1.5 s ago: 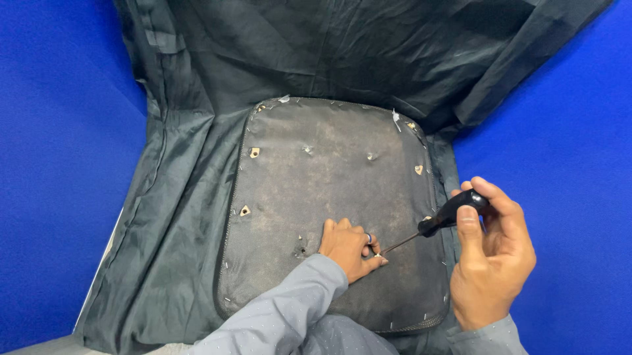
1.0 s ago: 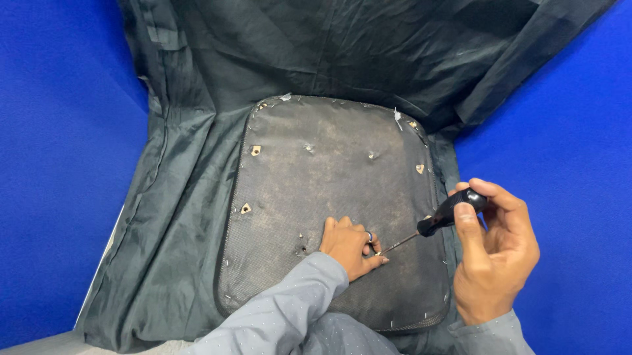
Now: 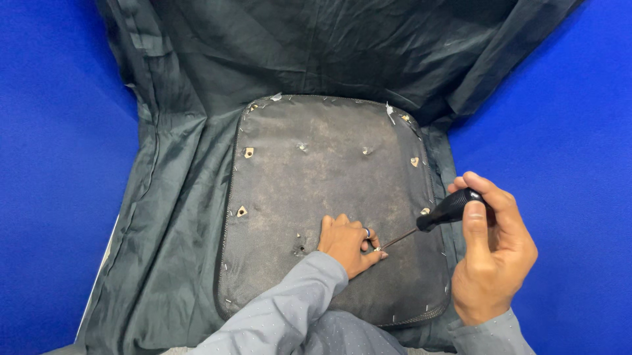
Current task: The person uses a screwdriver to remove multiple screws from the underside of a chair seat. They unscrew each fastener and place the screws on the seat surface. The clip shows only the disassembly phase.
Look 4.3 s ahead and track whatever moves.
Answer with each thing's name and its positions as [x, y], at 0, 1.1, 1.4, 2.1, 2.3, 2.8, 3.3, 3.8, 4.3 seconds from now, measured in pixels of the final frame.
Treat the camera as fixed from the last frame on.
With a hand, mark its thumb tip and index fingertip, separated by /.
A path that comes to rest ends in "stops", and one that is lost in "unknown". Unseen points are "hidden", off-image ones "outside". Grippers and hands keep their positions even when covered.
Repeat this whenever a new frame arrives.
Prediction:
black-handled screwdriver: [430, 221] [425, 218] [424, 219] [428, 219] [427, 219] [426, 217] [422, 217] stops
right hand: [467, 206]/[468, 184] [453, 200]/[458, 179] [452, 200]/[455, 178] [457, 201]/[467, 176] [456, 201]/[467, 176] [453, 198]/[464, 172] [445, 200]/[453, 173] [440, 200]/[446, 174] [434, 199]/[446, 174]

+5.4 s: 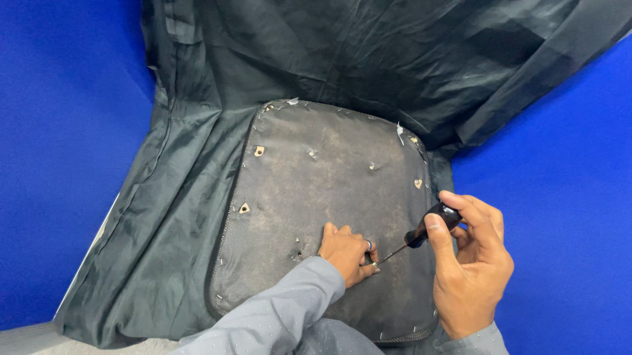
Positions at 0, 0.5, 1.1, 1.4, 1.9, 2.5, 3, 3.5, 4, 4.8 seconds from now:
right hand: [430, 221]/[444, 197] [429, 222]/[442, 198] [429, 224]/[448, 208] [455, 227]/[462, 203] [447, 225]/[463, 201] [438, 222]/[444, 208] [437, 225]/[443, 207] [447, 227]/[458, 201] [437, 220]/[456, 196] [429, 227]/[449, 203]

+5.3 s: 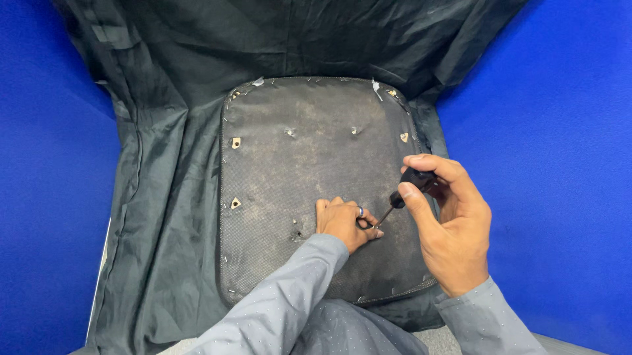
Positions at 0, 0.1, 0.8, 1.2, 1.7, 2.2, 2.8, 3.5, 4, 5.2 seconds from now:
black-handled screwdriver: [399, 198] [397, 199] [403, 198] [405, 195] [412, 192] [421, 185] [418, 193] [421, 197] [420, 202] [426, 200]
right hand: [404, 189]/[413, 162] [402, 189]/[411, 162] [407, 191]/[417, 164] [408, 185]/[414, 159] [415, 177]/[420, 149] [425, 166]/[435, 139] [419, 181]/[428, 157] [422, 184]/[434, 160] [418, 190]/[429, 168] [438, 188]/[435, 167]

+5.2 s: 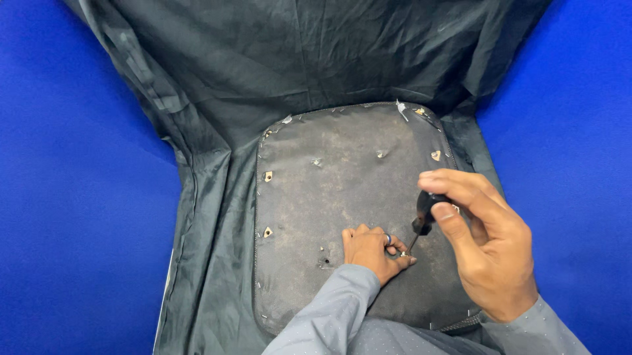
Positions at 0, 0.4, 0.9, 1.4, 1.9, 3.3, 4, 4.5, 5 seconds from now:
right hand: [436, 211]/[428, 188] [444, 221]/[444, 187] [426, 214]/[422, 193] [428, 217]/[425, 187] [431, 214]/[431, 192] [436, 205]/[431, 181] [405, 224]/[415, 200] [410, 217]/[419, 191] [412, 215]/[428, 190]

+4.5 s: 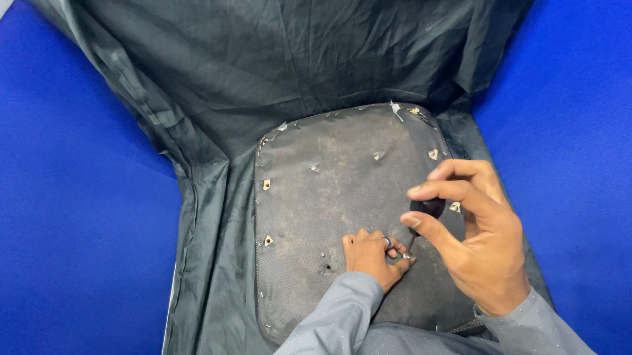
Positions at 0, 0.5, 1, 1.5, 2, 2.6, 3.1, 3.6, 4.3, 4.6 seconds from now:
black-handled screwdriver: [420, 216] [421, 228] [422, 227] [424, 226] [422, 229] [424, 227] [424, 234] [431, 235] [424, 238] [420, 234]
right hand: [408, 218]/[415, 192] [410, 216]/[424, 190] [410, 211]/[419, 187] [414, 210]/[427, 186] [418, 214]/[424, 189] [433, 219]/[439, 182] [429, 225]/[433, 197] [447, 234]/[446, 196] [420, 227]/[427, 194] [436, 228]/[431, 192]

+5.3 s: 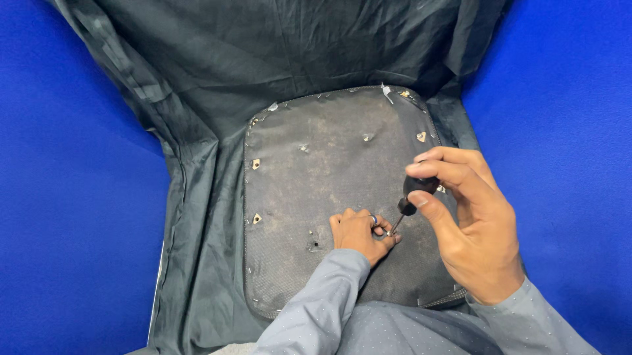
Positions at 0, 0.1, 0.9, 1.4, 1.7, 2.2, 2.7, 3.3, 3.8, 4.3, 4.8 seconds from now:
black-handled screwdriver: [408, 205] [410, 200] [414, 198] [406, 197] [400, 198] [409, 196] [402, 199] [416, 194] [427, 188] stops
right hand: [414, 198]/[414, 172] [424, 193]/[422, 165] [417, 188]/[425, 157] [396, 200]/[399, 165] [402, 204]/[399, 168] [424, 184]/[417, 152] [409, 189]/[402, 160] [422, 181]/[438, 142] [439, 176]/[461, 139] [424, 177]/[432, 144] [421, 179]/[431, 144]

